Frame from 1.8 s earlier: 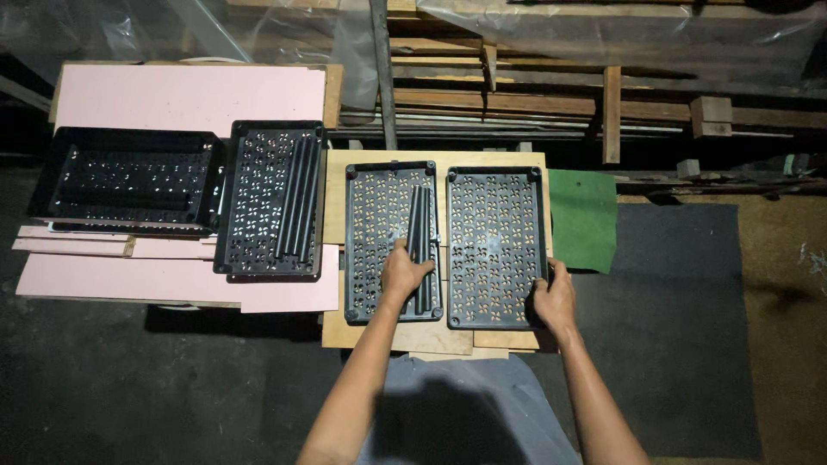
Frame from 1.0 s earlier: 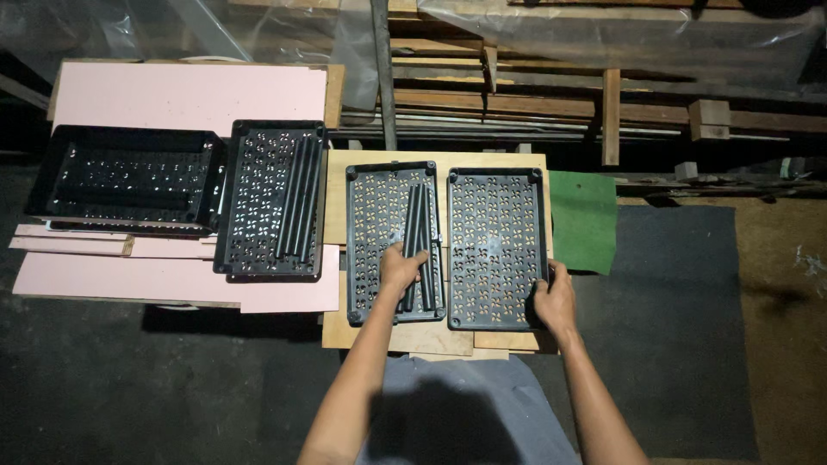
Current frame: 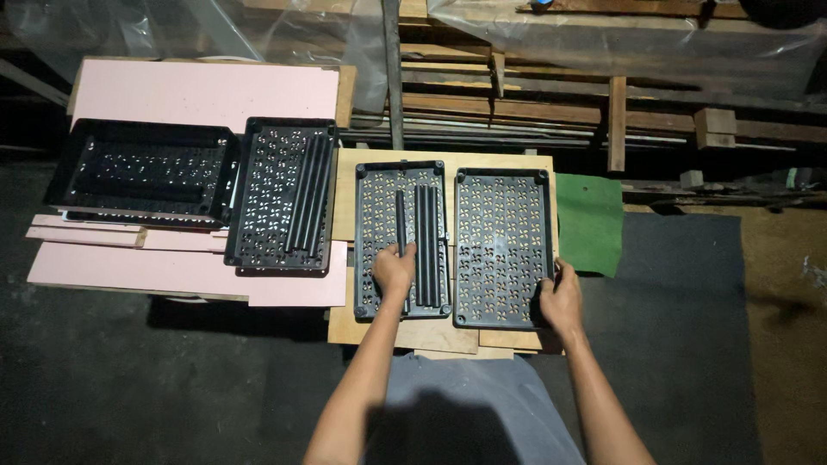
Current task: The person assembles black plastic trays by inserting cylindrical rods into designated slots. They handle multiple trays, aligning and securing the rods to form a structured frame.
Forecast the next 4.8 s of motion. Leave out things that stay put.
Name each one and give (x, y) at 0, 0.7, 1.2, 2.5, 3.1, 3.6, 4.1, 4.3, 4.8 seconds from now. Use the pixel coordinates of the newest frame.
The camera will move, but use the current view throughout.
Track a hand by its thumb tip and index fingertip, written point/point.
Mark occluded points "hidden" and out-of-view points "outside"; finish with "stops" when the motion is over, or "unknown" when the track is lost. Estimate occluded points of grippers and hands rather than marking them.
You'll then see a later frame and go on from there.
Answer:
black cylindrical rod: (402, 248) (424, 247) (548, 275) (466, 329) stops
black cylindrical rod: (420, 245) (420, 245) (420, 245) (420, 245) (395, 257) (386, 247) (382, 349) (425, 408) (587, 419)
left hand: (412, 244)/(404, 250) (437, 252)/(434, 259) (444, 290)/(448, 262) (440, 297)/(456, 279) (408, 282)/(389, 262) (402, 281)/(390, 266) (408, 354)/(399, 332) (430, 391)/(429, 370) (481, 397)/(481, 354)
right hand: (545, 278)/(562, 257) (447, 318)/(446, 313) (482, 307)/(486, 295) (460, 327)/(460, 322) (458, 343)/(468, 290) (495, 328)/(504, 297) (439, 393)/(446, 371) (428, 412)/(437, 385) (515, 394)/(526, 381)

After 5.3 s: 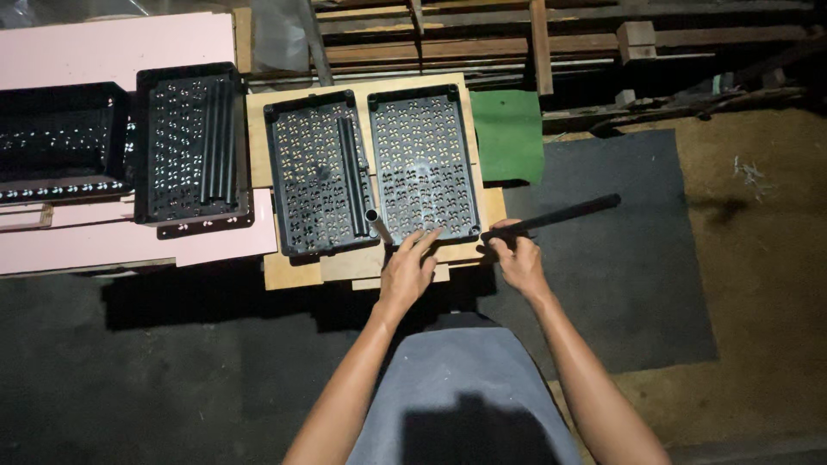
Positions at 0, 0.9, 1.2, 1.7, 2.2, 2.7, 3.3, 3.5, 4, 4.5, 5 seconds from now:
black cylindrical rod: (550, 218) (504, 228) (500, 225) (500, 227) (491, 225) stops
black cylindrical rod: (350, 177) (350, 177) (350, 177) (350, 177) (350, 177) (342, 185) (358, 121) (397, 153) (521, 166) (656, 71) (550, 91)
left hand: (433, 261)/(436, 230) (425, 249)/(425, 246) (424, 247)/(425, 244) (406, 280)/(402, 279) (348, 227)/(335, 219) (350, 228)/(342, 230) (338, 222)/(342, 205) (343, 236)/(348, 215) (345, 208)/(351, 194) (408, 148)/(405, 135) (440, 187)/(417, 167)
right hand: (495, 241)/(497, 231) (483, 243)/(482, 231) (481, 247)/(484, 230) (480, 246)/(488, 228) (450, 272)/(465, 269) (412, 276)/(427, 272) (378, 244)/(390, 233) (364, 237)/(384, 218) (418, 214)/(429, 200) (535, 142)/(544, 125) (494, 133)/(497, 123)

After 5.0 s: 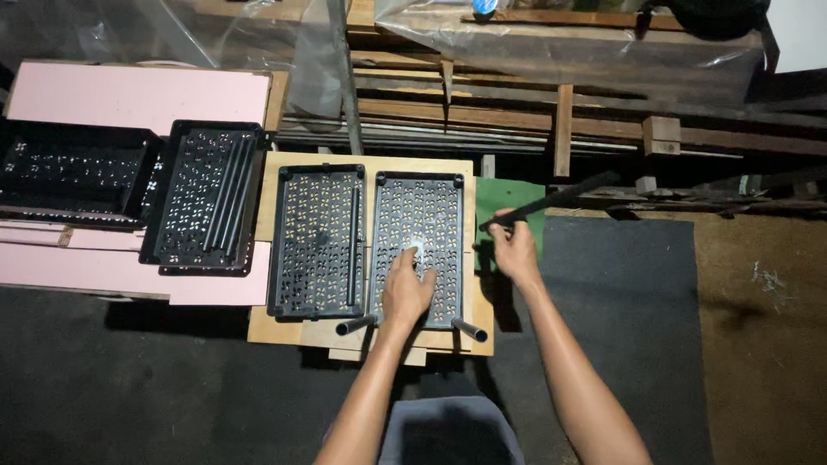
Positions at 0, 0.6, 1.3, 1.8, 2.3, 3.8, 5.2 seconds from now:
black cylindrical rod: (357, 324) (357, 324) (357, 324) (357, 324) (357, 324) (357, 324) (393, 319)
black cylindrical rod: (469, 329) (469, 329) (469, 329) (469, 329) (469, 329) (469, 329) (482, 301)
black cylindrical rod: (548, 201) (503, 148) (469, 149) (476, 143) (469, 144) (465, 154) (415, 129)
black cylindrical rod: (354, 247) (354, 247) (354, 247) (354, 247) (354, 247) (354, 247) (344, 215)
left hand: (431, 271)/(413, 246) (430, 304)/(415, 254) (433, 304)/(418, 254) (433, 306)/(418, 255) (432, 306)/(417, 255) (332, 255)/(327, 240) (335, 243)/(334, 239)
right hand: (493, 223)/(498, 212) (469, 179)/(471, 169) (469, 181)/(465, 165) (463, 181)/(472, 165) (461, 184)/(474, 169) (462, 306)/(468, 294) (442, 313)/(435, 327)

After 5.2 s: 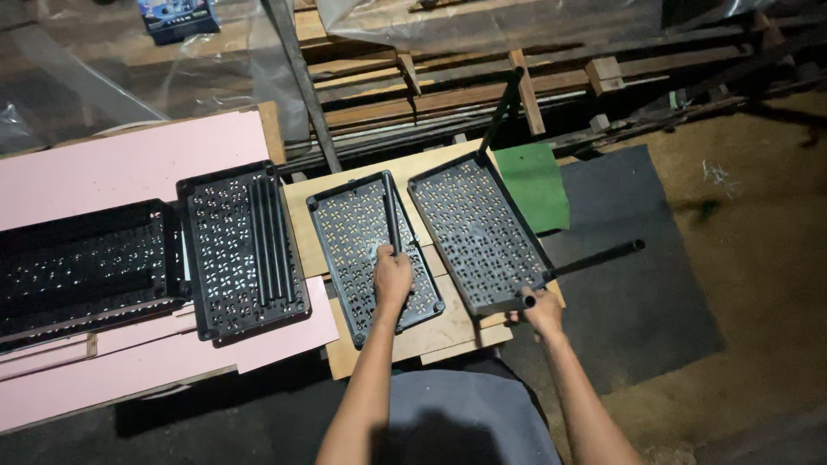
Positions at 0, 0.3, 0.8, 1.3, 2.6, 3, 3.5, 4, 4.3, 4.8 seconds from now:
black perforated plastic tray: (479, 232) (493, 233) (518, 247) (504, 220) (483, 231) stops
black cylindrical rod: (504, 306) (563, 307) (697, 275) (661, 148) (520, 108) stops
black cylindrical rod: (596, 260) (632, 228) (674, 163) (575, 73) (426, 134) (430, 129) (424, 133) stops
black cylindrical rod: (499, 114) (494, 114) (485, 169) (449, 230) (484, 308) (483, 303) (482, 312) stops
black cylindrical rod: (393, 226) (392, 200) (420, 216) (415, 271) (390, 263) (385, 270) (396, 338) (526, 324) (573, 279) (632, 249)
left hand: (398, 255)/(392, 253) (419, 233)/(404, 237) (450, 247)/(431, 244) (454, 276)/(446, 279) (421, 279)/(420, 278) (408, 289)/(415, 286) (406, 351)/(422, 341) (537, 337)/(527, 329) (578, 305)/(553, 290) (532, 301)/(513, 281)
right hand: (523, 289)/(518, 305) (560, 273)/(559, 286) (596, 227)/(605, 237) (601, 213)/(589, 209) (530, 231)/(524, 206) (530, 230)/(523, 204) (530, 230)/(524, 205) (575, 283)/(568, 285) (579, 326)/(567, 309) (572, 281)/(569, 269)

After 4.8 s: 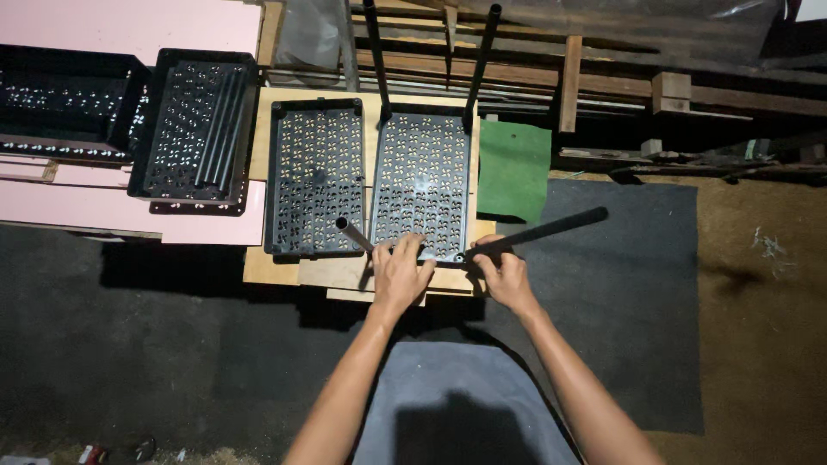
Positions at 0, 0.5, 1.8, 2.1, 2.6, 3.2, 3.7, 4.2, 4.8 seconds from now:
black cylindrical rod: (535, 234) (508, 244) (470, 251) (468, 252) (468, 244) stops
black cylindrical rod: (212, 125) (212, 125) (212, 125) (212, 125) (212, 125) (212, 125) (212, 125) (203, 130) (177, 113)
left hand: (431, 260)/(420, 235) (427, 264)/(424, 256) (425, 262)/(423, 259) (424, 266)/(423, 256) (371, 291)/(363, 292) (150, 253)/(146, 241) (152, 210)/(154, 202) (201, 184)/(194, 171) (167, 179)/(180, 175)
right hand: (479, 255)/(481, 243) (467, 261)/(467, 250) (463, 261)/(461, 252) (456, 267)/(463, 249) (417, 297)/(431, 306) (236, 261)/(249, 249) (210, 212)/(223, 190) (217, 178)/(232, 159) (207, 167)/(224, 154)

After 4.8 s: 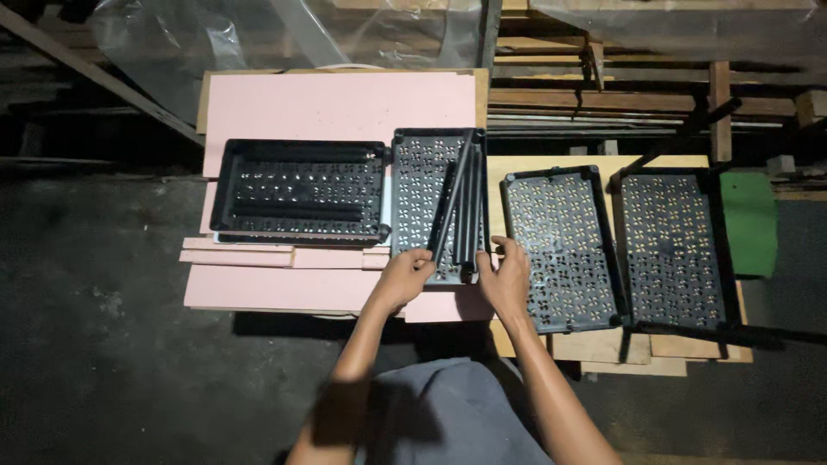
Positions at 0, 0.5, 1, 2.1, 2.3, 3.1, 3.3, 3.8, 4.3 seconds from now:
black cylindrical rod: (451, 200) (460, 213) (438, 220) (375, 205) stops
black cylindrical rod: (463, 211) (463, 211) (463, 211) (463, 211) (484, 198) (481, 214) (474, 248) (319, 234) (281, 221)
left hand: (433, 265)/(432, 256) (374, 260)/(375, 245) (357, 242)/(356, 230) (349, 237)/(348, 235) (350, 237)/(349, 234) (342, 238)/(343, 232) (325, 232)/(323, 224) (230, 192)/(233, 183) (258, 197)/(267, 191)
right hand: (480, 253)/(494, 238) (415, 249)/(419, 241) (403, 235)/(409, 224) (437, 234)/(449, 216) (484, 244)/(489, 237) (437, 259)/(442, 248) (404, 265)/(411, 256) (254, 242)/(256, 227) (236, 237)/(231, 216)

